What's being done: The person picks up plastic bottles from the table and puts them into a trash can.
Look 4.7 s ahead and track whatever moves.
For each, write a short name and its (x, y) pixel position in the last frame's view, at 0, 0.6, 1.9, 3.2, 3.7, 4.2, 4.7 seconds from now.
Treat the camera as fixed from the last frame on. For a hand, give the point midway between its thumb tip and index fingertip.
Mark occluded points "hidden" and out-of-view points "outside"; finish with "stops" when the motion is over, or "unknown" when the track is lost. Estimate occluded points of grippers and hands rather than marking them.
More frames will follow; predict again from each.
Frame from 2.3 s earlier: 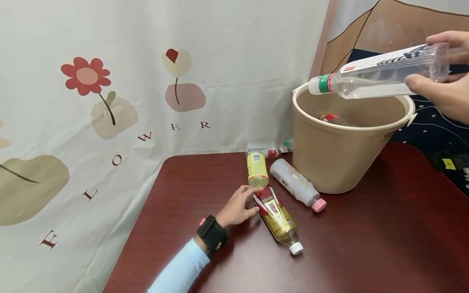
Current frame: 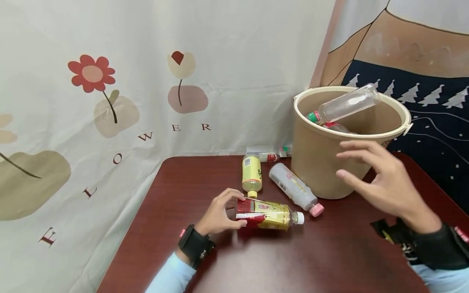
red and gold labeled bottle with white cap: (268, 215) (259, 208) (287, 186) (363, 99) (344, 118) stops
left hand: (248, 212) (233, 209) (234, 184) (254, 193) (251, 194) (250, 191) (244, 184)
right hand: (341, 167) (295, 207) (326, 188) (395, 70) (384, 73) (383, 81) (368, 122)

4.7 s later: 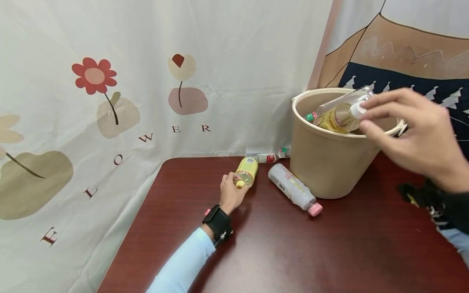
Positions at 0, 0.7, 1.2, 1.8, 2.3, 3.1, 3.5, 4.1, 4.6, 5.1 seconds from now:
yellow labeled bottle with yellow cap: (247, 172) (244, 178) (253, 193) (257, 201) (260, 202) (319, 155) (343, 131) (382, 92) (385, 117) (382, 116)
left hand: (244, 184) (221, 187) (220, 197) (223, 201) (226, 202) (234, 184) (238, 169) (252, 158) (253, 161) (250, 166)
right hand: (364, 121) (313, 186) (294, 193) (287, 202) (291, 202) (359, 154) unknown

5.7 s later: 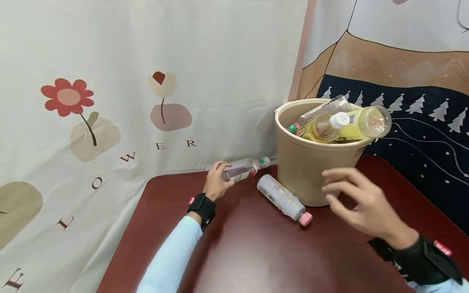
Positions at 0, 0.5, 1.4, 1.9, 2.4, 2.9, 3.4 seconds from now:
clear bottle with green neck band and red-and-white label: (243, 169) (238, 191) (240, 213) (236, 211) (247, 200) (316, 110) (319, 90)
left hand: (233, 173) (217, 194) (216, 215) (218, 214) (213, 196) (239, 193) (257, 187)
right hand: (328, 194) (301, 195) (291, 213) (293, 211) (305, 201) (370, 91) (362, 60)

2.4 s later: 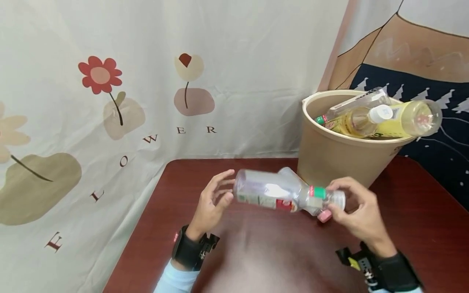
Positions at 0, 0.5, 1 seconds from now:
clear bottle with green neck band and red-and-white label: (282, 193) (360, 101) (362, 78)
left hand: (235, 185) (258, 184) (276, 180)
right hand: (332, 199) (425, 82) (417, 46)

